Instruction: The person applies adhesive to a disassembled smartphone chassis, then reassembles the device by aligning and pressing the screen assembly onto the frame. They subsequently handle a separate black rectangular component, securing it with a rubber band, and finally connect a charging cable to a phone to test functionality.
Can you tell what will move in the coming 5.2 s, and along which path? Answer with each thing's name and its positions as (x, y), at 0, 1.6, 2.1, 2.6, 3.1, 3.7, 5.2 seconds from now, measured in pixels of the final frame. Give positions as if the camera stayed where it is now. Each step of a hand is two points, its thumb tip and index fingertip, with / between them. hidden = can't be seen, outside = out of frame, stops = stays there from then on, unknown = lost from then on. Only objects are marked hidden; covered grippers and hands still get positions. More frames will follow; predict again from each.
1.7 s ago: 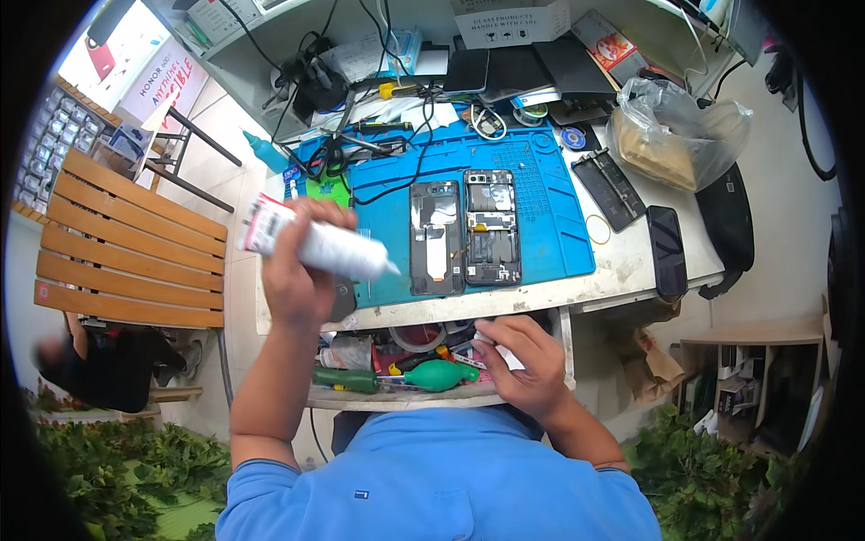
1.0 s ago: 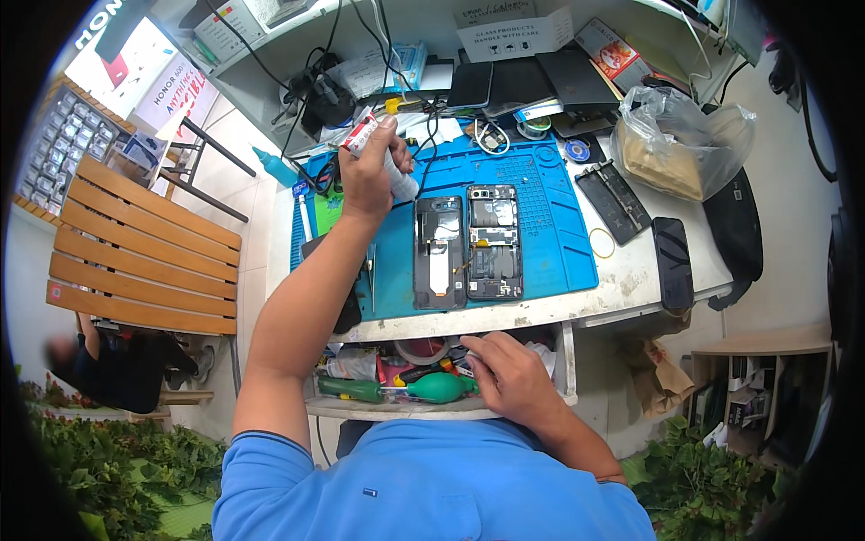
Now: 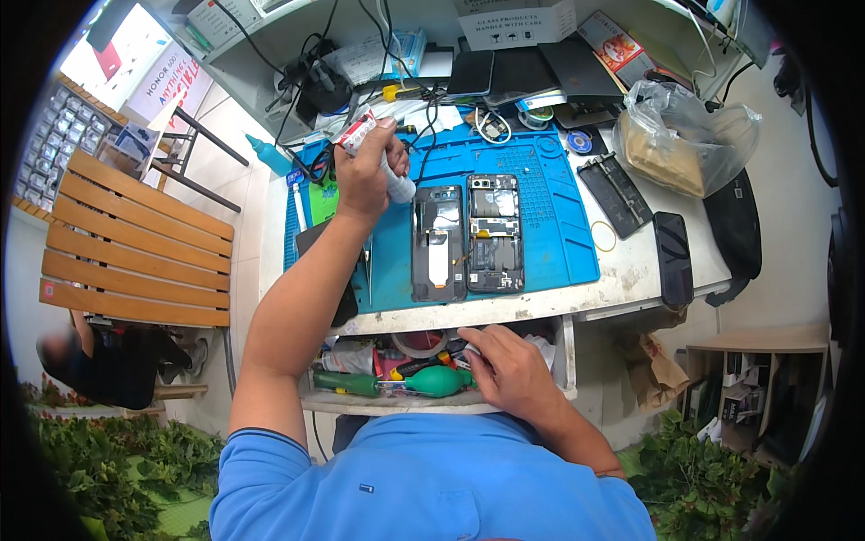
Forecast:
white and red adhesive tube: (378, 160) (374, 196) (373, 210) (374, 224) (373, 233) (375, 247) (422, 252)
left hand: (388, 121)/(388, 143) (380, 158)/(381, 185) (377, 172)/(379, 200) (378, 185)/(379, 213) (380, 194)/(381, 223) (382, 209)/(385, 230) (432, 212)/(429, 235)

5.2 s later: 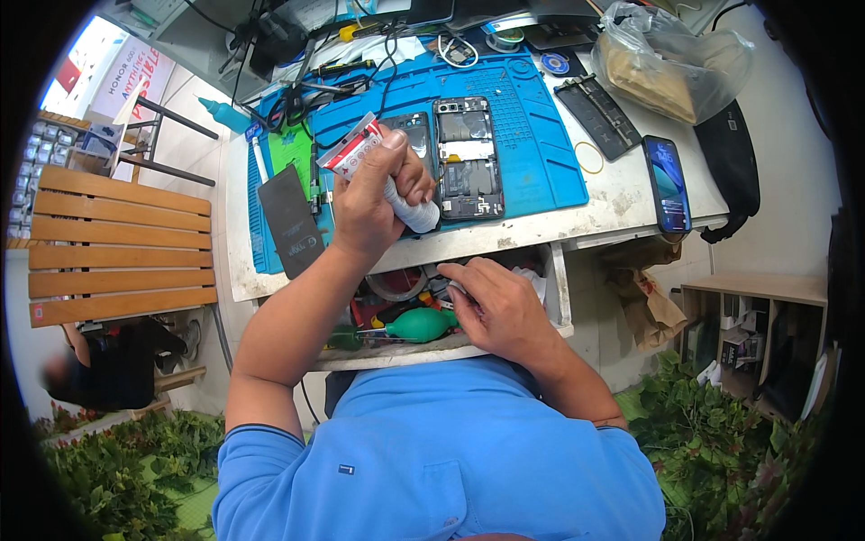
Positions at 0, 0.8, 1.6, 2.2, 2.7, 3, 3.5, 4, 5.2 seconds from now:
white and red adhesive tube: (385, 180) (380, 166) (369, 133) (375, 135) (370, 122) (370, 117) (368, 110) (367, 105) (365, 83)
left hand: (391, 135)/(391, 162) (371, 118)/(374, 158) (353, 84)/(363, 115) (365, 86)/(373, 119) (357, 75)/(365, 105) (355, 71)/(363, 100) (352, 64)/(361, 93) (346, 58)/(360, 86) (345, 42)/(356, 61)

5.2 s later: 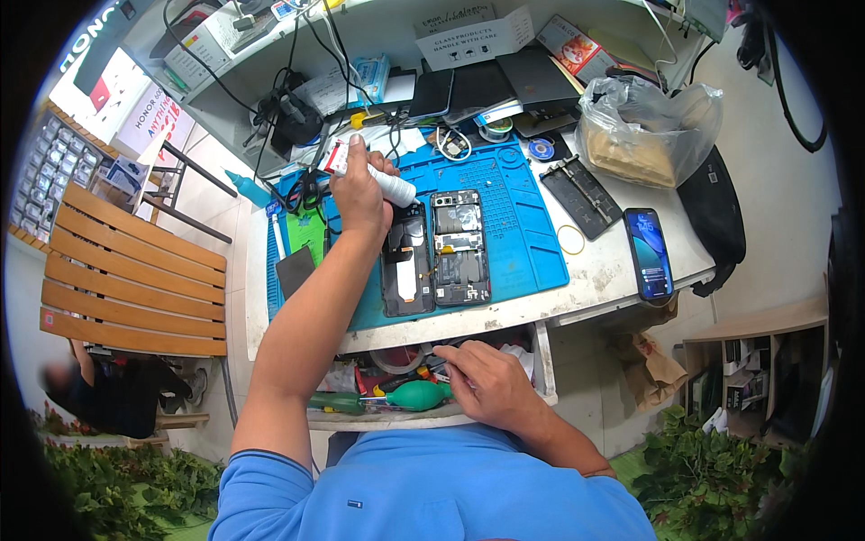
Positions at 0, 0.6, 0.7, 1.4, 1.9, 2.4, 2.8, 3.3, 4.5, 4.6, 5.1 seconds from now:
white and red adhesive tube: (372, 174) (367, 173) (365, 173) (355, 177) (342, 178) (330, 183) (268, 212) (450, 411) (455, 405) (460, 403) (453, 400)
small white tube cap: hidden hidden hidden hidden hidden hidden (442, 362) (424, 363) (401, 357) stops
left hand: (354, 135)/(364, 154) (349, 134)/(361, 149) (348, 134)/(360, 149) (339, 137)/(349, 152) (327, 141)/(335, 157) (306, 146)/(322, 161) (212, 221)/(246, 207) (437, 437)/(455, 435) (409, 372)/(402, 367) (392, 365)/(388, 352) (404, 358)/(402, 338)
right hand: (451, 369)/(442, 349) (451, 370)/(442, 349) (451, 370)/(441, 350) (451, 369)/(440, 350) (453, 370)/(440, 350) (457, 370)/(441, 351) (461, 379)/(438, 377) (462, 366)/(419, 343) (422, 417)/(411, 360) (424, 412)/(419, 355) (418, 410)/(416, 349)

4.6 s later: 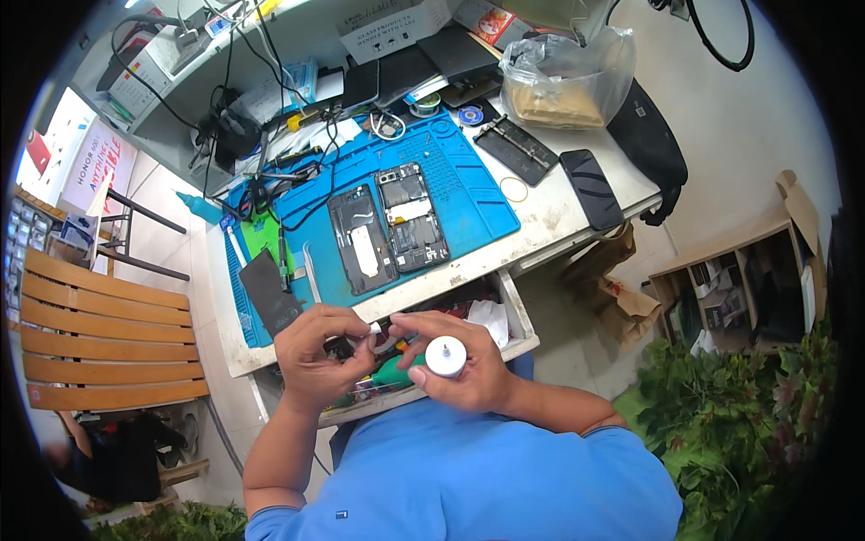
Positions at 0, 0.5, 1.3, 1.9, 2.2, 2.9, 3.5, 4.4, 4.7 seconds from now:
white and red adhesive tube: (445, 358) (436, 358) (434, 323) (434, 323) (435, 321) (429, 339) (434, 346) (436, 339) (449, 336)
small white tube cap: (374, 329) (376, 324) (395, 313) (395, 315) (395, 314) (403, 341) (414, 347) hidden hidden
left hand: (371, 340)/(363, 326) (380, 330)/(374, 310) (385, 317)/(387, 297) (385, 316)/(387, 299) (384, 317)/(386, 299) (401, 354)/(401, 332) (412, 360)/(403, 349) (298, 256)/(324, 256) (255, 229)/(287, 220)
right hand: (412, 377)/(394, 320) (406, 376)/(389, 315) (410, 337)/(405, 280) (411, 341)/(403, 280) (412, 339)/(406, 278) (414, 355)/(408, 297) (432, 358)/(419, 310) (412, 348)/(412, 305) (379, 323)/(370, 255)

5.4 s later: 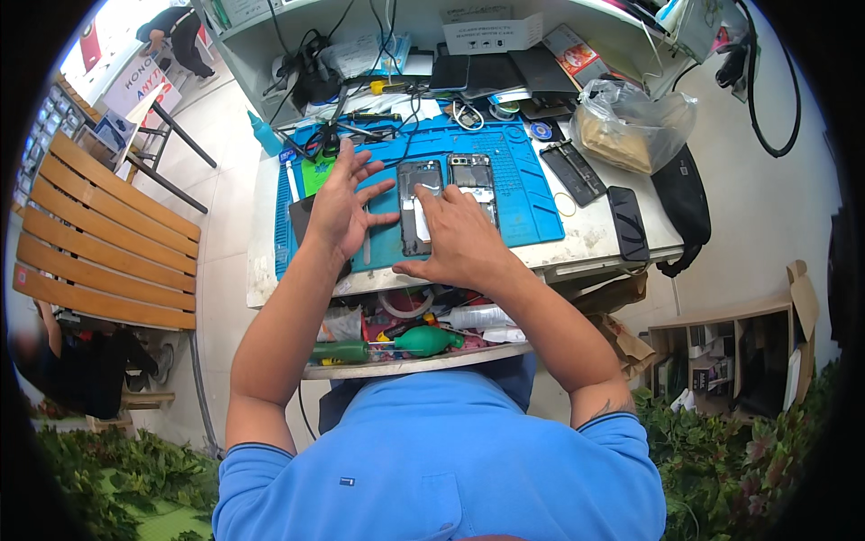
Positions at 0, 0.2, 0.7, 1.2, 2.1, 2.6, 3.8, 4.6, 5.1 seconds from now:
black phone screen assembly: (419, 207) (419, 206) (424, 195) (451, 172) (452, 180) (458, 184) (481, 197) (480, 197) (466, 193)
open smartphone chassis: (473, 187) (473, 187) (473, 187) (473, 187) (473, 187) (494, 218) (477, 214) (475, 213) (461, 205)
left hand: (344, 140)/(370, 156) (340, 140)/(366, 156) (353, 136)/(376, 147) (427, 208)/(436, 134) (421, 185)/(456, 141) (418, 194)/(453, 150) (438, 207)/(475, 171) (435, 208)/(473, 170) (404, 194)/(436, 158)
right hand: (405, 269)/(426, 188) (407, 263)/(422, 186) (422, 237)/(436, 169) (457, 195)/(493, 143) (449, 243)/(514, 180) (492, 238)/(502, 165) (529, 235)/(526, 188) (504, 232)/(517, 197) (502, 233)/(518, 192)

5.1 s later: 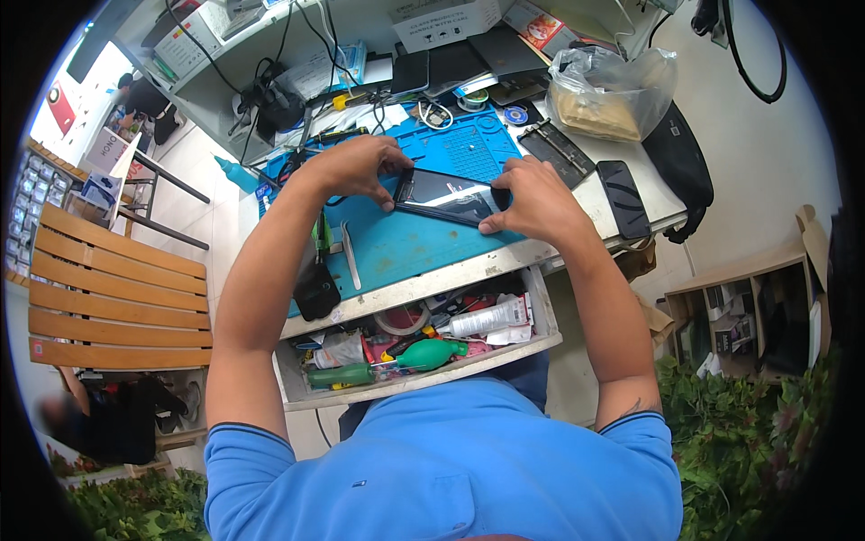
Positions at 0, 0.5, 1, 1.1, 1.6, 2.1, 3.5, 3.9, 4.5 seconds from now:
black phone screen assembly: (446, 196) (451, 199) (449, 199) (451, 198) (449, 199) (443, 204) (504, 240) (542, 261) (545, 254)
open smartphone chassis: (443, 210) (449, 212) (446, 212) (449, 212) (446, 214) (442, 215) (503, 243) (541, 262) (544, 255)
tan rubber band: (551, 190) (551, 190) (551, 190) (551, 190) (551, 190) (551, 190) (551, 190) (551, 190) (452, 156)
left hand: (383, 209)/(410, 165) (389, 208)/(411, 171) (391, 213)/(409, 169) (390, 215)/(409, 168) (387, 219)/(413, 170) (408, 202)/(403, 186) (505, 207)/(501, 183) (536, 175)/(530, 167) (440, 143)/(447, 140)
right hand: (490, 233)/(500, 186) (489, 237)/(502, 188) (489, 235)/(507, 193) (488, 234)/(507, 192) (487, 238)/(495, 187) (471, 226)/(469, 194) (507, 248)/(499, 226) (545, 260)/(541, 239) (547, 249)/(532, 214)

